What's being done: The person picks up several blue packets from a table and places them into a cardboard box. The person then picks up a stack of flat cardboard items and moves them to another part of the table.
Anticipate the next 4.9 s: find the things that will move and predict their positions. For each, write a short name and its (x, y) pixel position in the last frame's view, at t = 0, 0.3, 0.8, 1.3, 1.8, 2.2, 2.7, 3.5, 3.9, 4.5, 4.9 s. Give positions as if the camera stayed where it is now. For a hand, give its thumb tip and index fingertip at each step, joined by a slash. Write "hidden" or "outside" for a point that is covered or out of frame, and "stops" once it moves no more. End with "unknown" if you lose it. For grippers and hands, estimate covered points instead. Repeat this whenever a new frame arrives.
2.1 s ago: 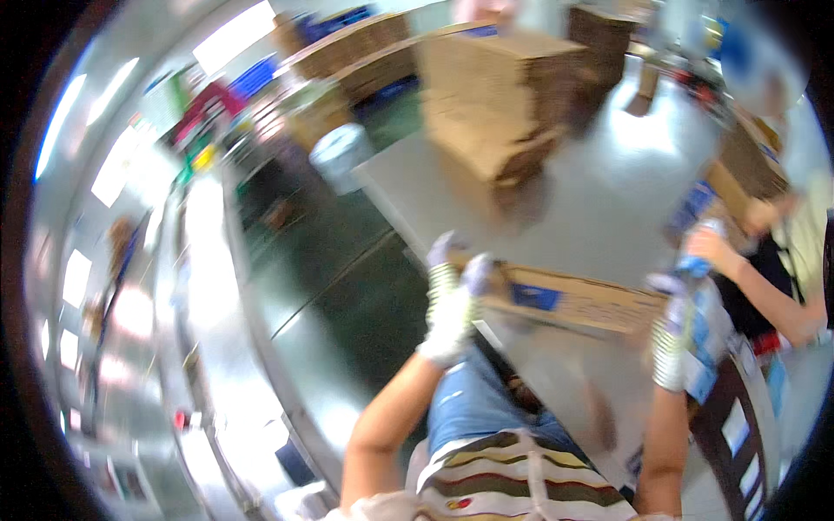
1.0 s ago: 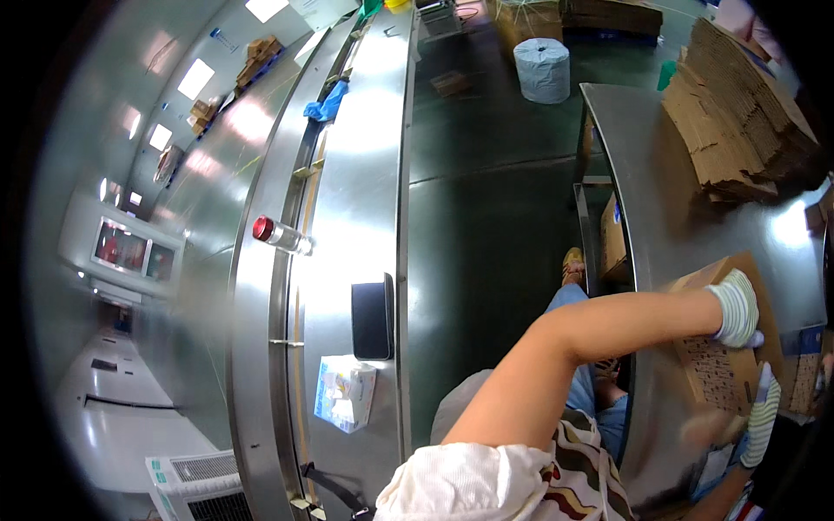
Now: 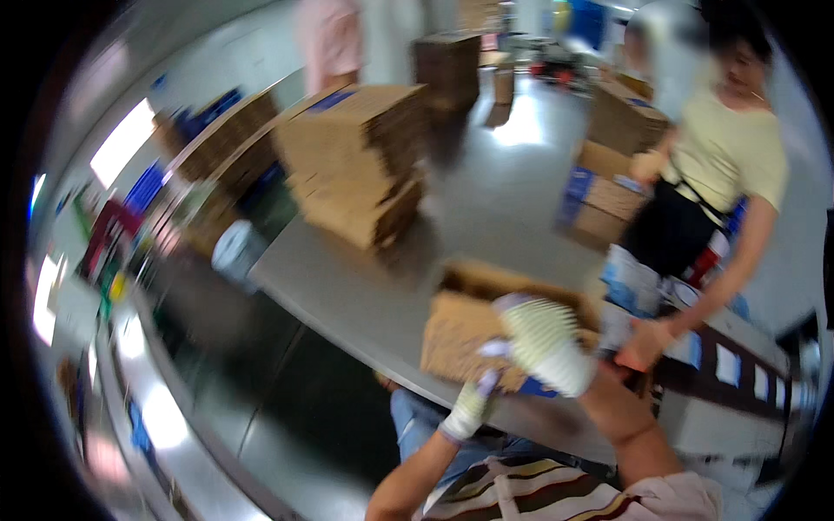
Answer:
brown cardboard box with blue label: (506, 332) (502, 343) (511, 374) (515, 362) (507, 364) (520, 329) (500, 299) (515, 301) (495, 306) (486, 307) (492, 297)
bunch of blue and white packets: hidden hidden hidden hidden hidden hidden (662, 320) (651, 341) (606, 381) (554, 400) (542, 401)
left hand: (496, 371)/(501, 354) (472, 406)/(477, 397) outside outside (414, 427)/(419, 393) (513, 391)/(511, 385) (538, 383)/(514, 375) (543, 390)/(516, 391) (529, 395)/(503, 388) (521, 393)/(496, 386) (516, 381)/(511, 375)
right hand: (492, 347)/(509, 312) (486, 366)/(495, 337) (507, 381)/(523, 340) (510, 374)/(524, 330) (530, 380)/(533, 353) (564, 313)/(547, 289) (524, 386)/(526, 366) (645, 352)/(639, 325) (592, 391)/(590, 367) (570, 387)/(568, 374) (554, 379)/(547, 361)

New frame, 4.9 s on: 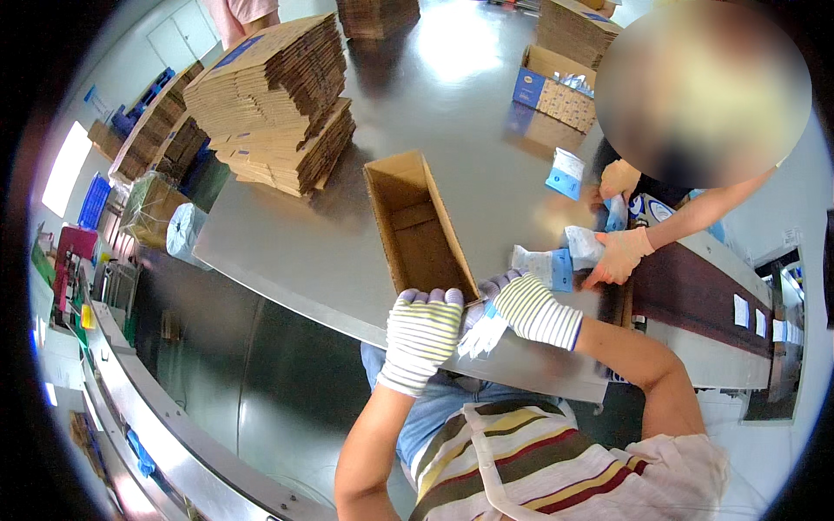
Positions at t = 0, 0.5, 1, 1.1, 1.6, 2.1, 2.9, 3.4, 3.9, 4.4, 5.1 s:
brown cardboard box with blue label: (418, 231) (390, 230) (393, 235) (408, 233) (419, 252) (389, 250) (410, 249) (405, 252) (401, 251) (406, 249) (424, 257)
bunch of blue and white packets: (482, 328) (509, 303) (521, 262) (506, 211) (429, 272) (410, 315) hidden hidden hidden hidden (433, 317)
bunch of blue and white packets: hidden hidden hidden hidden (570, 265) (570, 265) (570, 265) (580, 262) (532, 278) (493, 203) (434, 259)
left hand: (454, 311)/(448, 305) (446, 299)/(423, 301) (451, 310)/(427, 311) (464, 315)/(442, 311) (411, 212)/(408, 194) (413, 281)/(411, 278) (433, 304)/(426, 291) (431, 303)/(423, 290) (431, 304)/(422, 291) (450, 302)/(437, 291) (421, 214)/(414, 210)
right hand: (500, 305)/(492, 287) (523, 292)/(496, 286) (512, 270)/(501, 247) (488, 259)/(482, 223) (433, 312)/(421, 258) (440, 329)/(420, 300) (627, 236)/(625, 222) (590, 271)/(592, 243) (544, 301)/(528, 255) (478, 240)/(469, 194) (436, 282)/(434, 210)

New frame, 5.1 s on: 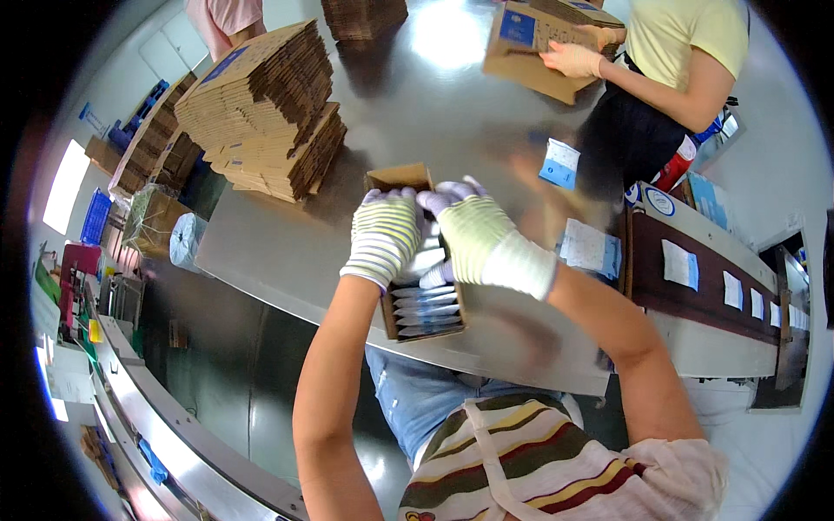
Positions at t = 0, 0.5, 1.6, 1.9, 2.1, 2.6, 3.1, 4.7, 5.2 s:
brown cardboard box with blue label: (414, 254) (408, 250) (419, 266) (419, 266) (419, 266) (429, 262) (407, 201) (474, 12) (474, 12)
brown cardboard box with blue label: hidden hidden hidden hidden hidden hidden hidden (203, 158) (165, 148)
stack of flat cardboard boxes: (263, 112) (263, 112) (263, 112) (263, 112) (263, 112) (263, 112) (263, 112) (234, 194) (196, 205)
bunch of blue and white packets: (426, 313) (405, 315) (436, 332) (436, 332) (436, 332) (436, 332) (399, 247) hidden hidden
bunch of blue and white packets: (425, 255) (409, 290) (445, 300) (443, 298) (441, 297) (436, 293) (403, 200) hidden hidden
bunch of blue and white packets: (590, 247) (590, 247) (537, 296) (408, 180) (401, 216) (413, 225) (417, 161) hidden hidden
left hand: (412, 212)/(405, 208) (419, 266)/(409, 250) (443, 273)/(434, 260) (447, 255)/(436, 231) (455, 262)/(444, 241) (458, 277)/(448, 267) (346, 317)/(327, 295) (299, 293)/(269, 292) (188, 230)/(162, 193)
right hand: (428, 278)/(422, 207) (417, 348)/(403, 337) (532, 301)/(532, 269) (404, 208)/(399, 170) (399, 224)/(400, 188) (449, 316)/(443, 267) (409, 268)/(406, 255) (341, 193)/(332, 198) (363, 257)/(346, 241)

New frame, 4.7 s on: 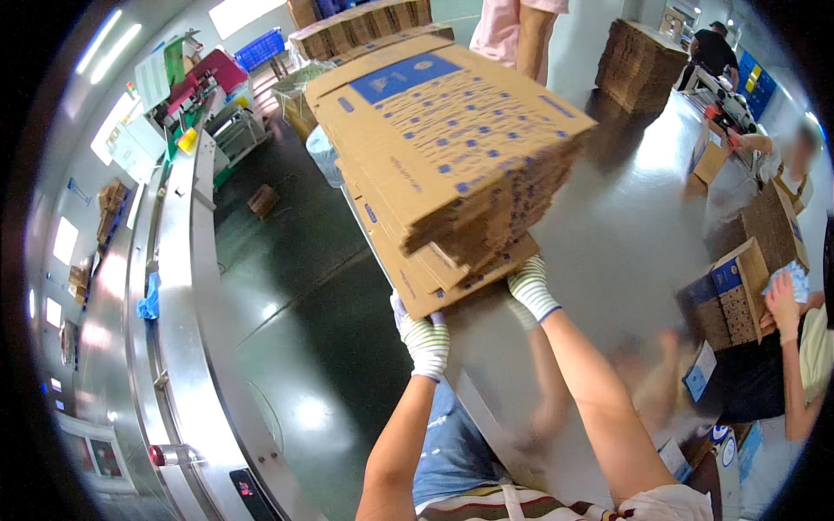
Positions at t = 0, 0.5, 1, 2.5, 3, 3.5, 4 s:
brown cardboard box with blue label: (443, 117) (451, 95) (452, 83) (673, 399) (592, 442) (592, 434) (558, 402)
left hand: (433, 312)/(405, 289) (407, 211)/(413, 149) (538, 168)/(519, 118) outside (526, 401)/(523, 386) (524, 432)/(569, 411) (565, 394)/(601, 371)
right hand: (525, 245)/(513, 241) (512, 328)/(512, 305) (530, 393)/(528, 382) (712, 358)/(725, 333) (684, 402)/(676, 386) (640, 413)/(659, 385) (602, 378)/(610, 367)

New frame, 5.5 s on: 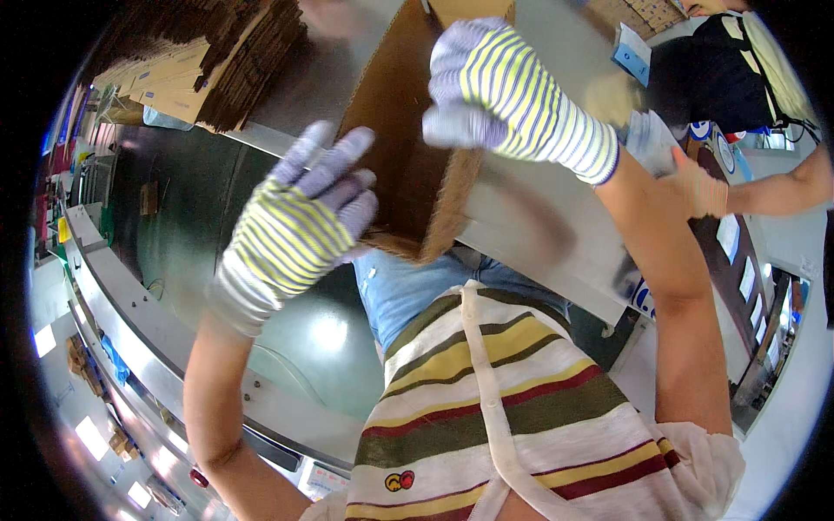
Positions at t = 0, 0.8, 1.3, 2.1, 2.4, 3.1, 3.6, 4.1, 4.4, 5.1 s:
brown cardboard box with blue label: (417, 137) (490, 146) (485, 140) (477, 129) (463, 119) (463, 113) (460, 104) (513, 85) (485, 87) (464, 63)
bunch of blue and white packets: hidden (704, 202) (704, 202) (704, 202) (704, 202) (669, 188) (695, 211) (527, 192) (559, 237) (585, 215)
left hand: (356, 240)/(364, 197) (475, 286)/(454, 285) (457, 285)/(441, 282) (441, 265)/(427, 267) (424, 238)/(415, 244) (432, 234)/(428, 244) (461, 238)/(457, 246) (522, 263)/(511, 259) (504, 108)/(493, 101) (540, 202)/(508, 166)
right hand: (427, 148)/(446, 97) (499, 99)/(479, 78) (486, 110)/(465, 83) (495, 123)/(504, 69) (593, 188)/(595, 153) (658, 189)/(658, 165) (633, 224)/(632, 154) (509, 205)/(510, 132) (527, 256)/(529, 138) (536, 240)/(591, 159)

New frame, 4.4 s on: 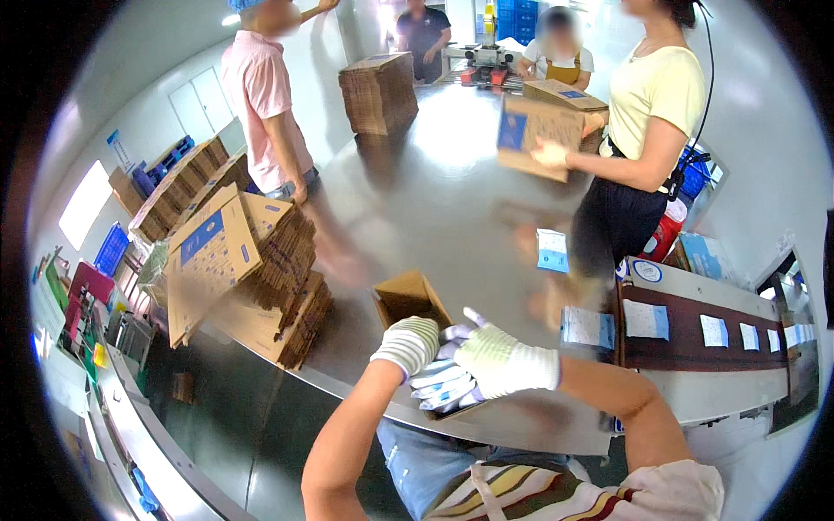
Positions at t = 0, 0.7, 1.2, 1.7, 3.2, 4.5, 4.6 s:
brown cardboard box with blue label: (424, 332) (405, 326) (420, 334) (408, 335) (463, 342) (453, 348) (457, 347)
bunch of blue and white packets: (443, 384) (463, 373) (468, 366) (460, 371) (487, 402) stops
bunch of blue and white packets: (586, 327) (586, 327) (586, 327) (571, 337) (472, 355) (473, 390) (478, 390)
left hand: (435, 340)/(431, 338) (460, 379)/(443, 369) (465, 371)/(446, 357) (468, 369)/(444, 362) (466, 319)/(456, 309) (474, 362)/(458, 345) (476, 361)/(460, 345)
right hand: (456, 406)/(443, 351) (462, 399)/(466, 349) (595, 313)/(600, 298) (580, 346)/(579, 322) (473, 373)/(472, 314) (631, 317)/(622, 297) (628, 322)/(618, 303)

